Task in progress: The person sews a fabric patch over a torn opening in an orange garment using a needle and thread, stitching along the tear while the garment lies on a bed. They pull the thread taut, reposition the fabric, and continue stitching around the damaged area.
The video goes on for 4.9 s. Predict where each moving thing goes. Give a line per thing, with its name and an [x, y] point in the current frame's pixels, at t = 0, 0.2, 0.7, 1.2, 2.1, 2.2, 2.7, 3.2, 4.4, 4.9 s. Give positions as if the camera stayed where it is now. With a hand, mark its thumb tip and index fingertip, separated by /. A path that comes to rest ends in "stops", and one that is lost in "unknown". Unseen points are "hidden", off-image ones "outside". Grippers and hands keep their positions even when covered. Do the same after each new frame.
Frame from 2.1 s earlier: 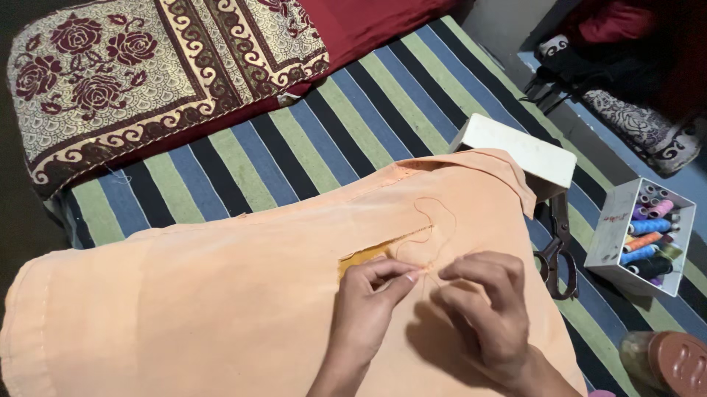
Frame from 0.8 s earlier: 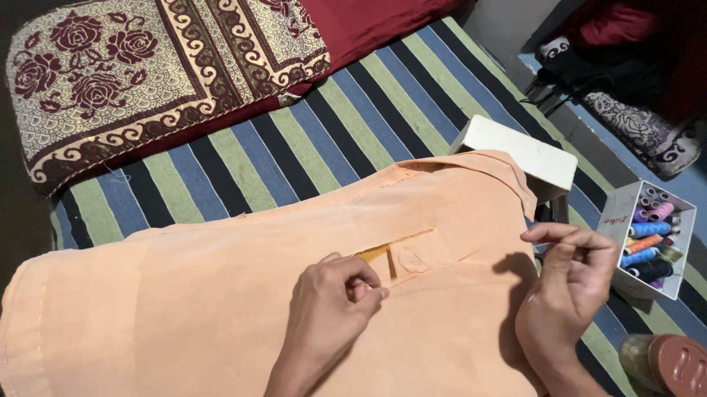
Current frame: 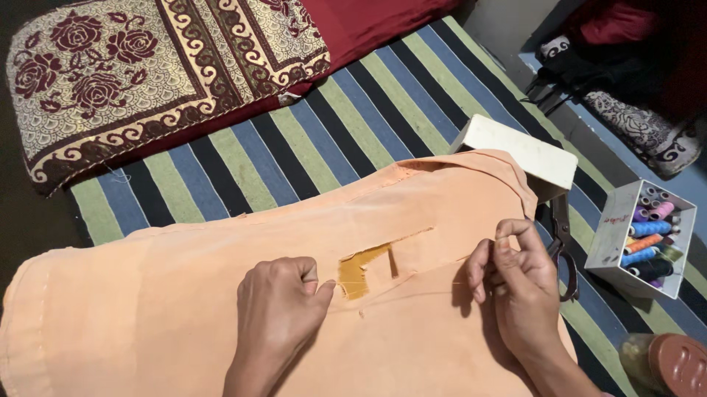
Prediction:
sewing needle with orange thread: [498, 238] [502, 235] [485, 244] [478, 244] [501, 230] [458, 252] [454, 256] [429, 269] [428, 269] [423, 270]
left hand: [330, 287]/[298, 297] [326, 288]/[297, 299] [338, 288]/[321, 289] [342, 294]/[322, 284] [410, 238]/[409, 234] [424, 245]/[412, 243] [416, 246]/[398, 251] [414, 263]/[411, 254] [411, 261]/[400, 246] [410, 265]/[399, 251]
right hand: [502, 237]/[495, 239] [506, 237]/[499, 238] [489, 242]/[485, 243] [484, 243]/[480, 246] [517, 229]/[517, 221] [473, 254]/[470, 249] [469, 260]/[468, 252] [442, 278]/[443, 267] [438, 278]/[440, 264] [434, 279]/[436, 267]

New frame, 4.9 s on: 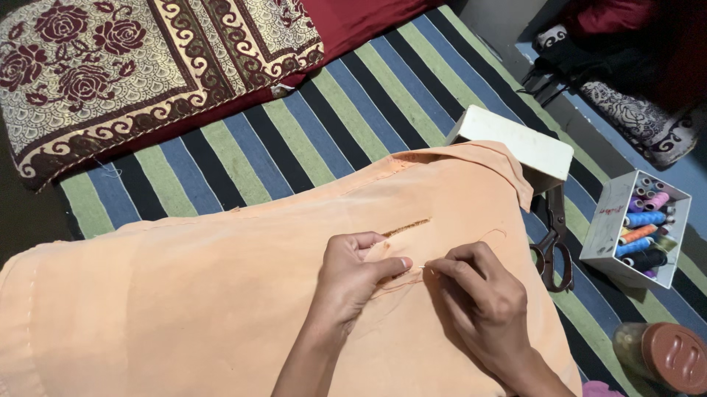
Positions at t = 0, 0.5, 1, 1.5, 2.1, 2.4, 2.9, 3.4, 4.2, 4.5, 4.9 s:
sewing needle with orange thread: [422, 267] [427, 268] [424, 266] [417, 269] [436, 272] [429, 267] [428, 266] [428, 265] [426, 266] [425, 265] [429, 270]
left hand: [408, 262]/[398, 247] [415, 265]/[402, 247] [416, 262]/[408, 246] [410, 263]/[406, 248] [418, 281]/[414, 256] [413, 272]/[412, 249] [417, 271]/[414, 249] [417, 271]/[412, 251] [418, 271]/[409, 252] [417, 272]/[405, 254] [421, 273]/[419, 255]
right hand: [432, 275]/[435, 264] [437, 270]/[438, 264] [430, 277]/[435, 260] [429, 275]/[432, 264] [454, 272]/[453, 259] [441, 274]/[444, 262] [441, 270]/[442, 259] [442, 273]/[442, 260] [433, 274]/[437, 263] [434, 273]/[436, 264] [440, 273]/[439, 267]

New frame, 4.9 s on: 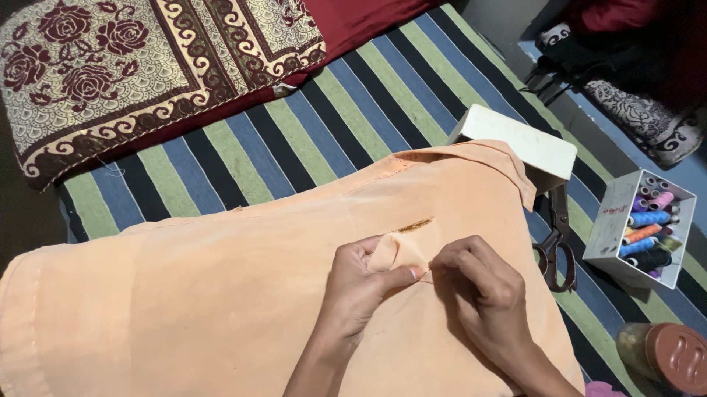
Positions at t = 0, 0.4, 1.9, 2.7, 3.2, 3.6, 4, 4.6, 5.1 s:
sewing needle with orange thread: [429, 269] [439, 262] [467, 265] [459, 262] [451, 261] [442, 267] [432, 265] stops
left hand: [420, 272]/[419, 254] [419, 270]/[413, 248] [402, 271]/[401, 249] [402, 235]/[376, 215] [423, 251]/[417, 262] [422, 273]/[399, 259] [414, 266]/[415, 269] stops
right hand: [439, 272]/[438, 266] [454, 272]/[455, 255] [484, 266]/[485, 260] [474, 261]/[474, 253] [471, 267]/[460, 256] [455, 275]/[451, 266] [451, 276]/[445, 261] [446, 279]/[440, 261] [445, 278]/[439, 260]

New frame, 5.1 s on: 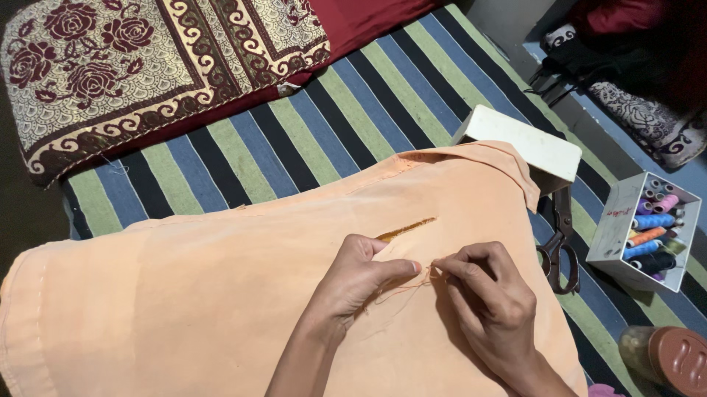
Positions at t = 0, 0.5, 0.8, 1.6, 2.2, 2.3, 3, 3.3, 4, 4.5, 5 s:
sewing needle with orange thread: [430, 267] [427, 266] [425, 267] [436, 267] [418, 269] [417, 269] [447, 258] [442, 260] [433, 263] stops
left hand: [417, 268]/[418, 268] [416, 269]/[417, 267] [415, 271]/[416, 268] [426, 267]/[421, 269] [414, 265]/[416, 265] [414, 265]/[414, 266] [407, 254]/[407, 259] [418, 274]/[414, 243] [417, 268]/[414, 244] [416, 267]/[412, 248] [415, 268]/[407, 249]
right hand: [448, 278]/[442, 260] [438, 277]/[437, 260] [440, 279]/[435, 260] [450, 273]/[450, 257] [422, 272]/[425, 260] [422, 273]/[425, 259] [465, 263]/[469, 252] [456, 262]/[456, 253] [447, 270]/[447, 261] [445, 271]/[446, 260] [440, 272]/[440, 261]

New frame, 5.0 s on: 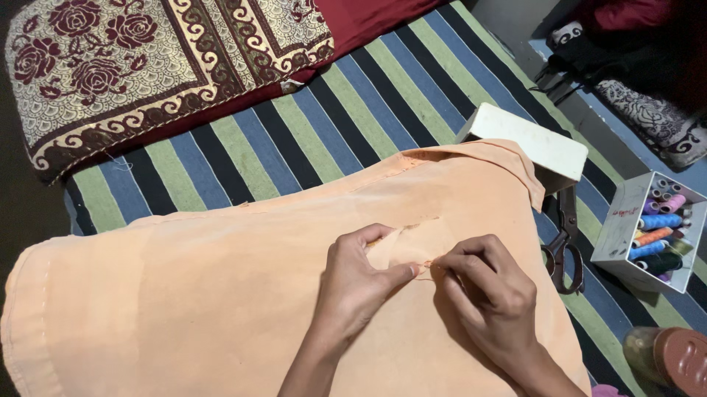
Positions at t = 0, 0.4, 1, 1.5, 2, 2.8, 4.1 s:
sewing needle with orange thread: [431, 264] [429, 264] [432, 267] [434, 259] [459, 251] [446, 260] [523, 197]
left hand: [418, 269]/[410, 249] [423, 268]/[413, 253] [393, 256]/[393, 241] [405, 260]/[398, 262] [337, 259]/[331, 262] [392, 272]/[377, 271] [410, 295]/[395, 291]
right hand: [442, 273]/[443, 261] [447, 269]/[441, 260] [443, 272]/[461, 267] [449, 265]/[462, 248] [468, 252]/[482, 235] [455, 262]/[460, 257] [534, 197]/[489, 207]

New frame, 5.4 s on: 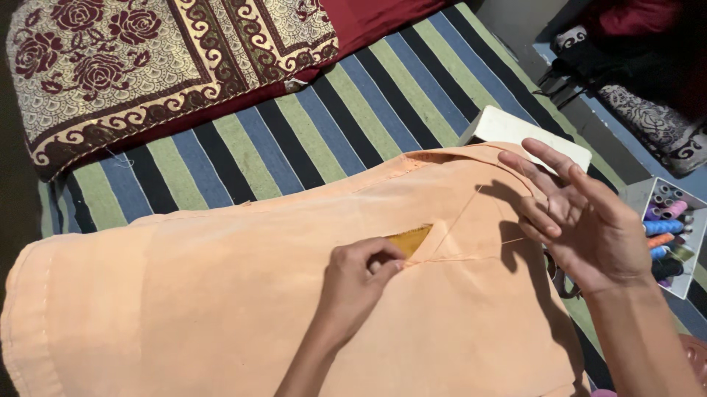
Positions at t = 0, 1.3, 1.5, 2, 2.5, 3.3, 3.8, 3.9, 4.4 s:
sewing needle with orange thread: [564, 170] [496, 246] [531, 239] [585, 178] [553, 198] [547, 188] [561, 187] [558, 191] [579, 184]
left hand: [400, 266]/[398, 260] [369, 271]/[384, 247] [369, 270]/[375, 266] [379, 273]/[377, 275] [374, 276]/[374, 271] [358, 279]/[368, 272] [373, 280]/[365, 282] [371, 277]/[360, 273] [359, 274]/[351, 272]
right hand: [573, 171]/[527, 147] [506, 241]/[516, 251] [532, 223]/[536, 242] [607, 168]/[601, 185] [564, 195]/[545, 205] [551, 188]/[576, 230] [575, 186]/[557, 200] [569, 189]/[550, 197] [589, 180]/[558, 186]

